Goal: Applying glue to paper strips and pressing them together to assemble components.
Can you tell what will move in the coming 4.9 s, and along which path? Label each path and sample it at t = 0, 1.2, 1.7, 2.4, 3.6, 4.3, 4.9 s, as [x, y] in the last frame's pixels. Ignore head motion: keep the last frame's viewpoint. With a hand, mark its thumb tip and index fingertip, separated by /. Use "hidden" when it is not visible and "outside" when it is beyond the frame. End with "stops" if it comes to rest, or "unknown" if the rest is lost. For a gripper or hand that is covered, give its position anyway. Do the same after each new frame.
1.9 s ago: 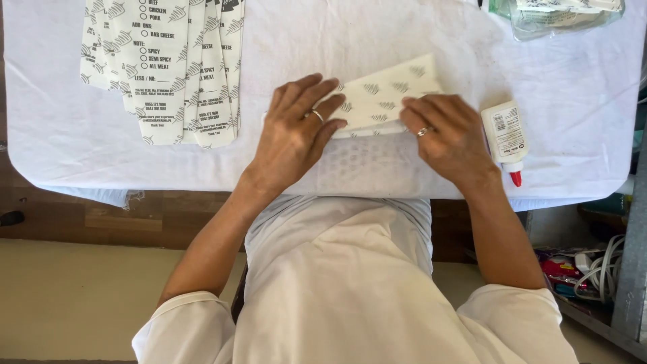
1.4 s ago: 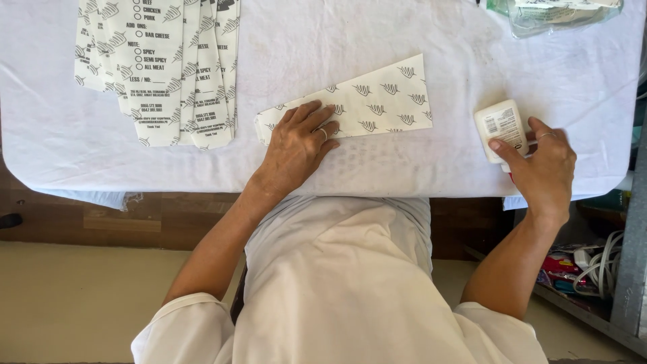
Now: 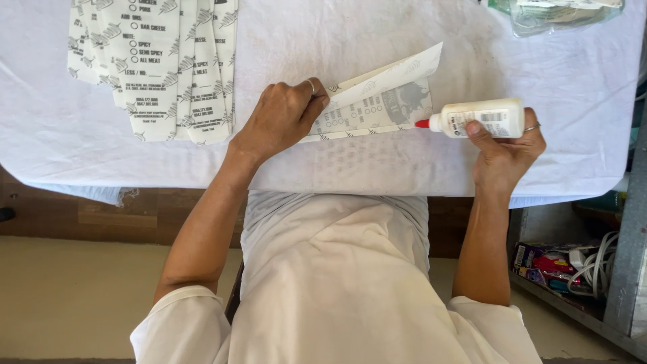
white glue bottle with red tip: [477, 119] [502, 109] stops
printed paper sleeve with side flap: [359, 103] [352, 102] [356, 104] [342, 123] [151, 12] hidden hidden
stack of printed paper sleeves: [158, 61] [158, 61] [158, 61] [158, 61] [157, 26] outside [111, 25]
left hand: [321, 97]/[314, 108] [321, 151]/[333, 137] [313, 160]/[324, 142] [360, 181]/[332, 109] outside outside [117, 15]/outside
right hand: [468, 121]/[496, 122] [511, 98]/[534, 78] [373, 162]/[391, 110] [381, 116]/[395, 62] [254, 81]/[251, 30] [173, 32]/outside [176, 45]/outside

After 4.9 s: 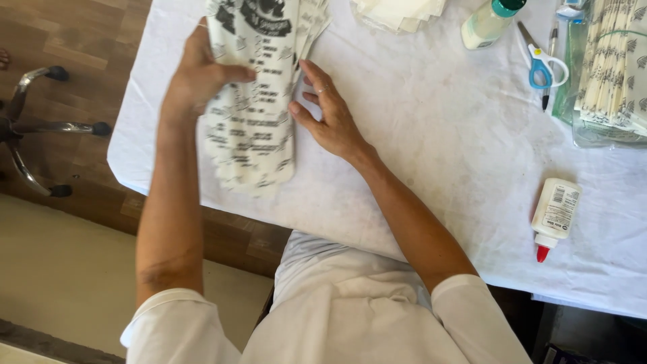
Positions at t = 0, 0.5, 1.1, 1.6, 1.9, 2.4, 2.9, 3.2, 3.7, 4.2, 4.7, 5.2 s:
stack of printed paper sleeves: [255, 86] [232, 98] [251, 129] [270, 134] stops
tapered leaf-print paper sleeve: hidden hidden hidden [412, 163] [458, 153] [450, 165] [448, 168] [448, 168] [447, 165] [498, 165] [496, 175] [496, 175]
tapered leaf-print paper sleeve: hidden hidden hidden [378, 150] [391, 145] [389, 163] [389, 163] [389, 163] [389, 163] [444, 159] [450, 176] [449, 176]
left hand: [256, 76]/[239, 28] [297, 136]/[255, 74] [300, 118]/[263, 72] [422, 147]/[394, 108] [411, 211]/[419, 204] [433, 254]/[433, 247] [433, 245]/[433, 242] [426, 243]/[434, 241] [433, 250]/[440, 249] [433, 223]/[439, 208] [419, 253]/[421, 242] [423, 244]/[424, 241]
right hand: [292, 105]/[303, 61] [428, 158]/[426, 136] [469, 200]/[471, 188] [385, 241]/[387, 218] [457, 234]/[457, 218] [436, 259]/[440, 251] [439, 248]/[444, 250] [448, 251]/[450, 248] [459, 249]/[455, 240] [478, 255]/[482, 233] [425, 254]/[429, 245] [430, 246]/[436, 245]

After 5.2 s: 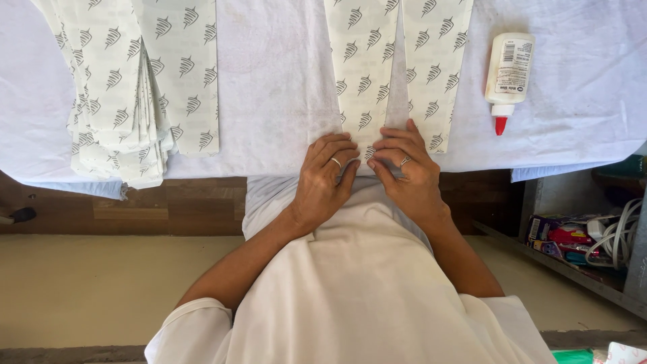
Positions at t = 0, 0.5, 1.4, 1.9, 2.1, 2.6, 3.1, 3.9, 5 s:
white glue bottle with red tip: [508, 75] [508, 75] [579, 82] [596, 89] stops
stack of printed paper sleeves: [126, 83] [126, 83] [126, 83] [126, 83] [126, 83] [130, 72] [157, 78] stops
tapered leaf-print paper sleeve: [434, 63] [434, 63] [434, 63] [452, 60] [491, 58] [504, 55] [495, 66] stops
tapered leaf-print paper sleeve: [363, 69] [366, 66] [389, 47] [401, 49] [426, 54] [429, 62] stops
tapered leaf-print paper sleeve: hidden hidden hidden hidden hidden hidden [299, 56] [358, 69] [368, 61]
left hand: [360, 158]/[359, 154] [351, 159]/[362, 141] [395, 140]/[407, 114] [401, 151]/[408, 128] [417, 155]/[425, 132] [169, 98]/[183, 63] [285, 82]/[247, 46] [360, 169]/[361, 157] [356, 157]/[371, 135]
right hand: [367, 158]/[374, 155] [403, 147]/[396, 142] [549, 98]/[593, 75] [440, 153]/[444, 131] [466, 152]/[474, 132] [460, 152]/[470, 132] [378, 159]/[372, 135] [365, 170]/[368, 160] [414, 153]/[418, 133]

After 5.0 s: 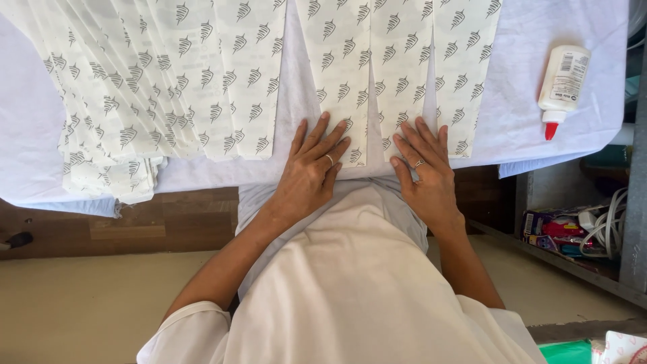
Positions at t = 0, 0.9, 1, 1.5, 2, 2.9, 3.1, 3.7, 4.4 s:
stack of printed paper sleeves: [147, 91] [147, 91] [147, 91] [147, 91] [147, 91] [147, 91] [147, 91] [147, 91] [125, 105]
tapered leaf-print paper sleeve: [342, 71] [366, 73] stops
tapered leaf-print paper sleeve: [253, 69] [293, 63] [315, 66] [321, 77] stops
tapered leaf-print paper sleeve: hidden [206, 77] [206, 77] [206, 77] [206, 77] [257, 74] [254, 79] [256, 89] [256, 85]
left hand: [337, 162]/[349, 140] [314, 136]/[321, 113] [336, 138]/[343, 116] [327, 175]/[322, 162] [322, 164]/[318, 163] [314, 161]/[298, 133] [295, 172]/[285, 149] [276, 179]/[276, 173] [219, 145]/[217, 125]
right hand: [392, 155]/[394, 135] [369, 162]/[365, 144] [369, 162]/[365, 144] [333, 176]/[331, 162] [328, 166]/[335, 166] [339, 168]/[321, 155] [336, 168]/[318, 155] [290, 177]/[292, 173] [294, 168]/[287, 162]

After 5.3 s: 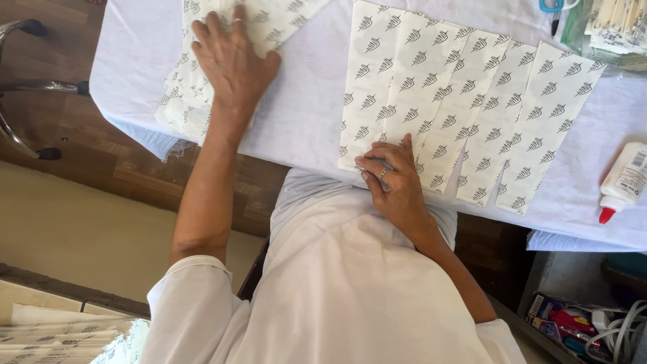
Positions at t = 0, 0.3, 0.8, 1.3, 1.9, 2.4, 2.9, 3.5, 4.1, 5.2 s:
stack of printed paper sleeves: [227, 56] [209, 55] [205, 63] [201, 66] [201, 66] [201, 66] [201, 66] [208, 43] [184, 34] [205, 25]
tapered leaf-print paper sleeve: hidden hidden [235, 24] [326, 63] [328, 78] [329, 80] [325, 77] [322, 75] [311, 79] [311, 79]
left hand: [270, 54]/[236, 7] [233, 45]/[194, 11] [235, 47]/[247, 55] [323, 133]/[326, 115] [315, 163]/[316, 154] [313, 158]/[314, 156] [291, 147]/[310, 147] [242, 78]/[176, 10] [208, 62]/[167, 9] [210, 46]/[146, 21]
right hand: [365, 167]/[358, 160] [364, 168]/[357, 161] [365, 168]/[357, 160] [363, 170]/[354, 156] [322, 174]/[324, 162] [321, 162]/[328, 163] [326, 161]/[328, 161] [326, 159]/[327, 162] stops

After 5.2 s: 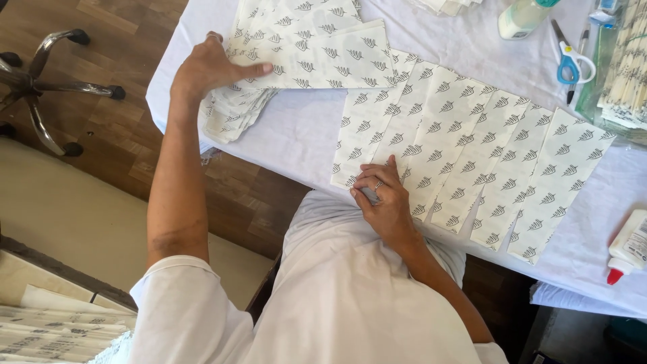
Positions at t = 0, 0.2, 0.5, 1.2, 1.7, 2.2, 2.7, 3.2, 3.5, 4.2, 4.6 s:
stack of printed paper sleeves: [278, 56] [282, 58] [285, 59] [234, 40] [232, 38] [216, 67] stops
tapered leaf-print paper sleeve: hidden hidden hidden [277, 32] [281, 36] [321, 88] [334, 91] [331, 101] stops
left hand: [271, 71]/[217, 43] [272, 81]/[226, 58] [276, 83]/[233, 65] [221, 66]/[188, 66] [258, 80]/[266, 59] [322, 145]/[334, 130] [337, 140]/[339, 123] [310, 165]/[315, 154] [311, 175]/[312, 167] [312, 165]/[312, 161] [287, 130]/[291, 126]
right hand: [354, 187]/[355, 188] [353, 186]/[355, 188] [354, 187]/[355, 188] [354, 187]/[355, 187] [356, 187]/[354, 185] [354, 189]/[348, 177] [354, 189]/[347, 176] [351, 188]/[346, 177] [314, 179]/[320, 171] [324, 173]/[327, 172] [323, 175]/[327, 174]

